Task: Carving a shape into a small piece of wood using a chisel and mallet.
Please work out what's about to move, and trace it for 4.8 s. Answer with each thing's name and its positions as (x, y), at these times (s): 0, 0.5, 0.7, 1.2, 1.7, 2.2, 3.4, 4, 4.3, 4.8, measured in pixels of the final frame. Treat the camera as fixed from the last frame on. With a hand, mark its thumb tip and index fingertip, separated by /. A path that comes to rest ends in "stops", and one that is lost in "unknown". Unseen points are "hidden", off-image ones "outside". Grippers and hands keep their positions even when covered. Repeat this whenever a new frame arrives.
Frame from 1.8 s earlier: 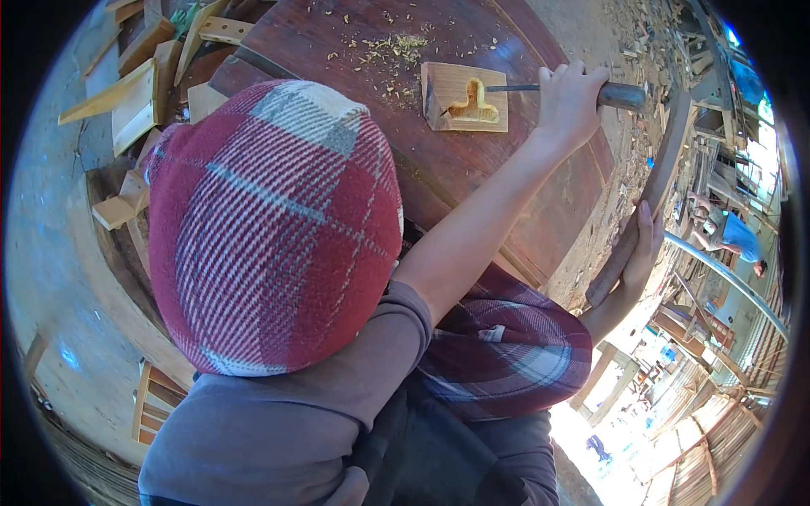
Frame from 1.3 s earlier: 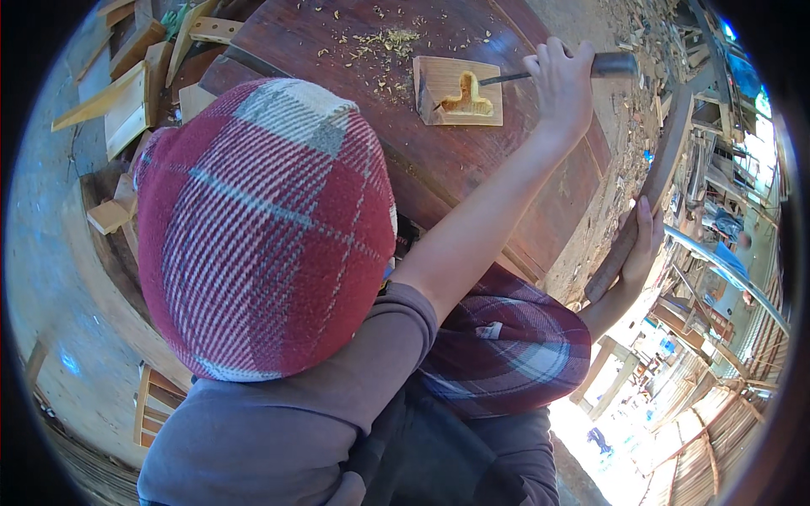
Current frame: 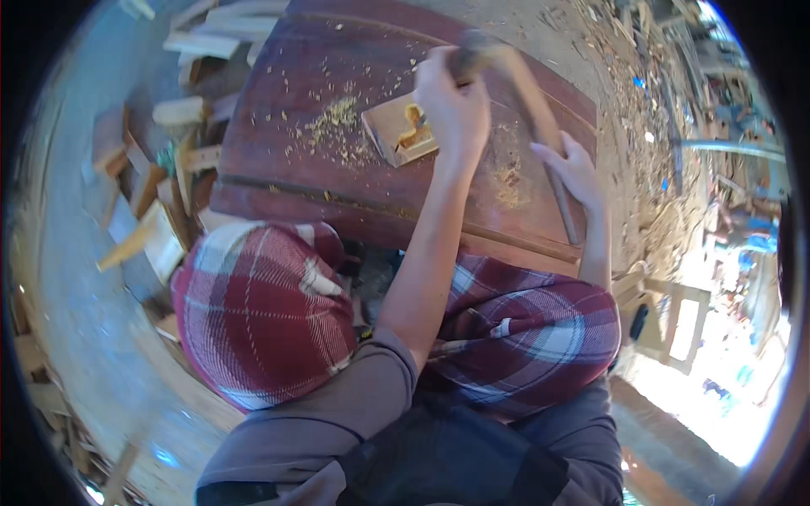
wood-handled chisel: (456, 71) (362, 86) (413, 79) (453, 95) (463, 91) (428, 84) (528, 128) (524, 122) (530, 119) (530, 126)
long wooden mallet stick: (547, 126) (483, 125) (515, 152) (503, 192) (518, 181) (535, 181) (593, 140) (656, 157) (650, 160) (662, 167)
small carved wood block: (408, 128) (420, 121) (443, 130) (397, 122) (405, 136) (428, 128) stops
left hand: (467, 73)/(457, 56) (376, 80)/(351, 73) (421, 80)/(406, 69) (460, 93)/(465, 83) (482, 86)/(482, 78) (453, 83)/(451, 80) (552, 134)/(560, 118) (555, 124)/(560, 117) stops
right hand: (540, 146)/(548, 139) (491, 166)/(510, 139) (528, 194)/(539, 163) (527, 228)/(520, 186) (537, 221)/(535, 178) (547, 222)/(550, 185) (578, 159)/(591, 153) (645, 161)/(645, 168) (635, 168)/(637, 176) (642, 180)/(645, 185)

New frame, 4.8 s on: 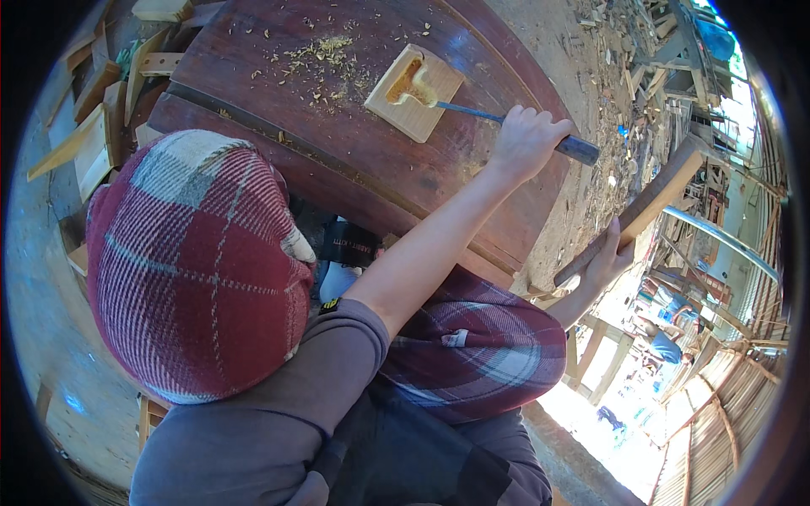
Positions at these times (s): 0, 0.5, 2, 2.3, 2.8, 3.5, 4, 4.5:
long wooden mallet stick: (638, 215) (641, 212) (624, 200) (626, 203) (624, 200) (625, 204) (586, 186) (609, 208)
right hand: (614, 220)/(613, 224) (610, 222)/(622, 227) (604, 214)/(598, 205) (607, 217)/(600, 208) (602, 215)/(598, 207) (605, 218)/(599, 209) (574, 198)/(572, 201) (596, 202)/(584, 203)

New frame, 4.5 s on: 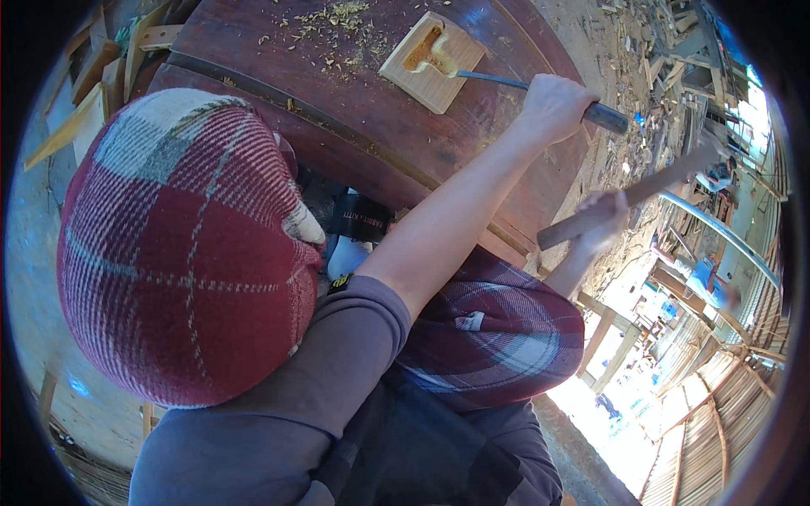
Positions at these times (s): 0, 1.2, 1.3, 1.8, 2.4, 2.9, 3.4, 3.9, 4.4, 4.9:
wood-handled chisel: (548, 95) (555, 90) (550, 85) (548, 77) (547, 77) (543, 71) (545, 70) (527, 68) (546, 73) (547, 67)
long wooden mallet stick: (630, 197) (623, 190) (621, 185) (622, 185) (624, 187) (605, 162) (635, 183) (592, 161) (620, 176) (617, 173)
left hand: (578, 112)/(586, 109) (586, 101)/(591, 95) (585, 94)/(591, 83) (582, 89)/(590, 77) (581, 87)/(590, 76) (577, 79)/(583, 71) (579, 78)/(584, 72) (566, 75)/(572, 70) (583, 80)/(588, 74) (581, 72)/(587, 62)
right hand: (618, 190)/(605, 189) (608, 190)/(599, 195) (604, 187)/(597, 193) (604, 187)/(597, 194) (608, 190)/(600, 194) (599, 180)/(590, 181) (612, 176)/(603, 176) (577, 165)/(575, 177) (606, 176)/(597, 180) (601, 176)/(593, 183)

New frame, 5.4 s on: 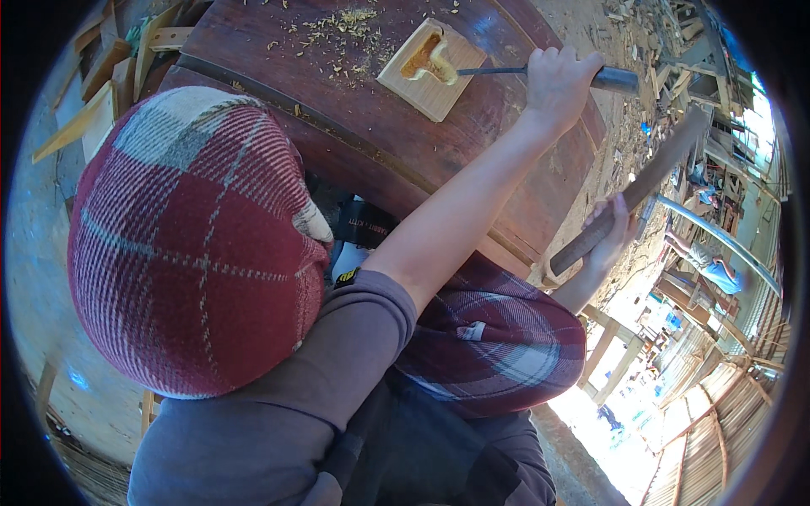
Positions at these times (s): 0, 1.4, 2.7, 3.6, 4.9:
wood-handled chisel: (553, 72) (546, 53) outside (530, 40) (547, 135)
long wooden mallet stick: (632, 196) (631, 187) (510, 165) (542, 152) (598, 177)
small carved wood block: (432, 70) (432, 70) (435, 67) (413, 68) (426, 84)
left hand: (587, 75)/(592, 68) (575, 49)/(578, 39) outside (552, 65)/(556, 40) (576, 164)/(571, 147)
right hand: (615, 192)/(608, 197) (621, 186)/(607, 187) (495, 197)/(508, 175) (516, 169)/(526, 160) (584, 185)/(573, 179)

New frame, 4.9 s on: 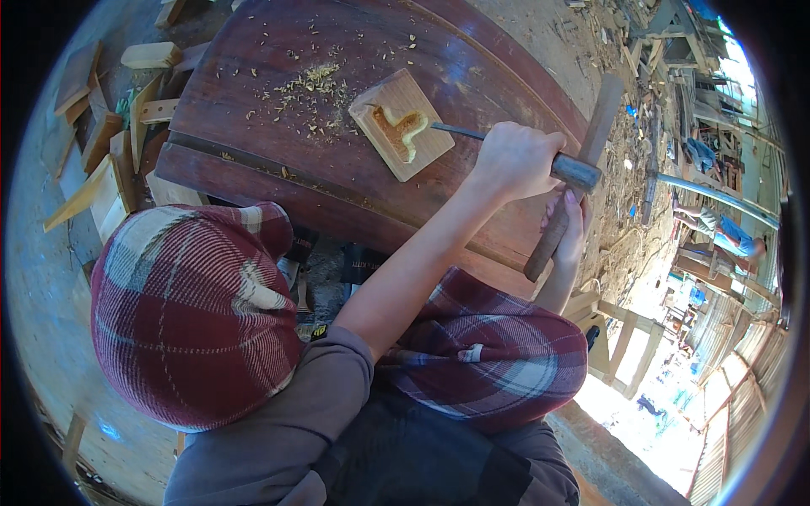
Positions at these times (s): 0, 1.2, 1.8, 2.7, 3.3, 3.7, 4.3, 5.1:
wood-handled chisel: (521, 152) (519, 138) (516, 141) (504, 132) (520, 140) (517, 141) stops
long wooden mallet stick: (581, 181) (615, 207) (588, 198) (601, 205) (603, 208) (604, 210) (612, 215) (604, 216)
left hand: (554, 174)/(547, 159) (554, 155)/(549, 146) (553, 159)/(549, 154) (540, 145)/(538, 138) (553, 160)/(558, 150) (550, 163)/(551, 152) (551, 169)/(551, 158) (544, 165)/(542, 162)
right hand: (568, 192)/(558, 188) (603, 221)/(591, 208) (574, 215)/(566, 210) (588, 216)/(571, 208) (594, 223)/(575, 214) (593, 226)/(576, 216) (602, 231)/(584, 218) (575, 231)/(575, 216)

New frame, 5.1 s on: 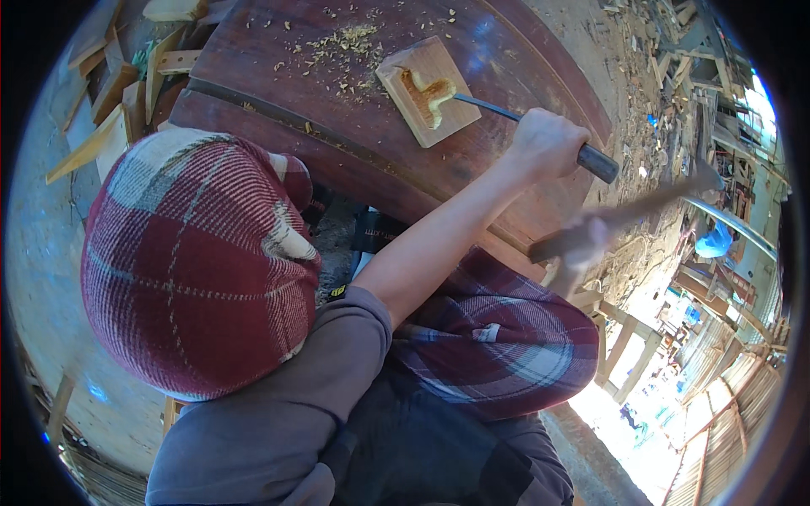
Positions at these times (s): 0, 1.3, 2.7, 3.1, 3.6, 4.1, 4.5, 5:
wood-handled chisel: (542, 130) (539, 131) (515, 73) (391, 15) (420, 10) outside (381, 64) (375, 83)
long wooden mallet stick: (623, 215) (632, 217) (586, 207) (507, 205) (500, 189) (534, 181) (522, 173) (524, 168)
small carved wood block: (428, 91) (428, 91) (428, 91) (450, 91) (427, 89) (449, 84) (449, 84) (446, 106)
left hand: (571, 156)/(569, 152) (568, 165)/(566, 153) (562, 84)/(546, 68) outside outside/(449, 2) (485, 13)/outside (416, 79)/(413, 26) (411, 96)/(395, 54)
right hand: (594, 224)/(594, 210) (604, 226)/(601, 214) (575, 238)/(576, 230) (510, 251)/(517, 226) (500, 230)/(510, 211) (520, 211)/(534, 201) (511, 211)/(523, 198) (508, 202)/(525, 198)

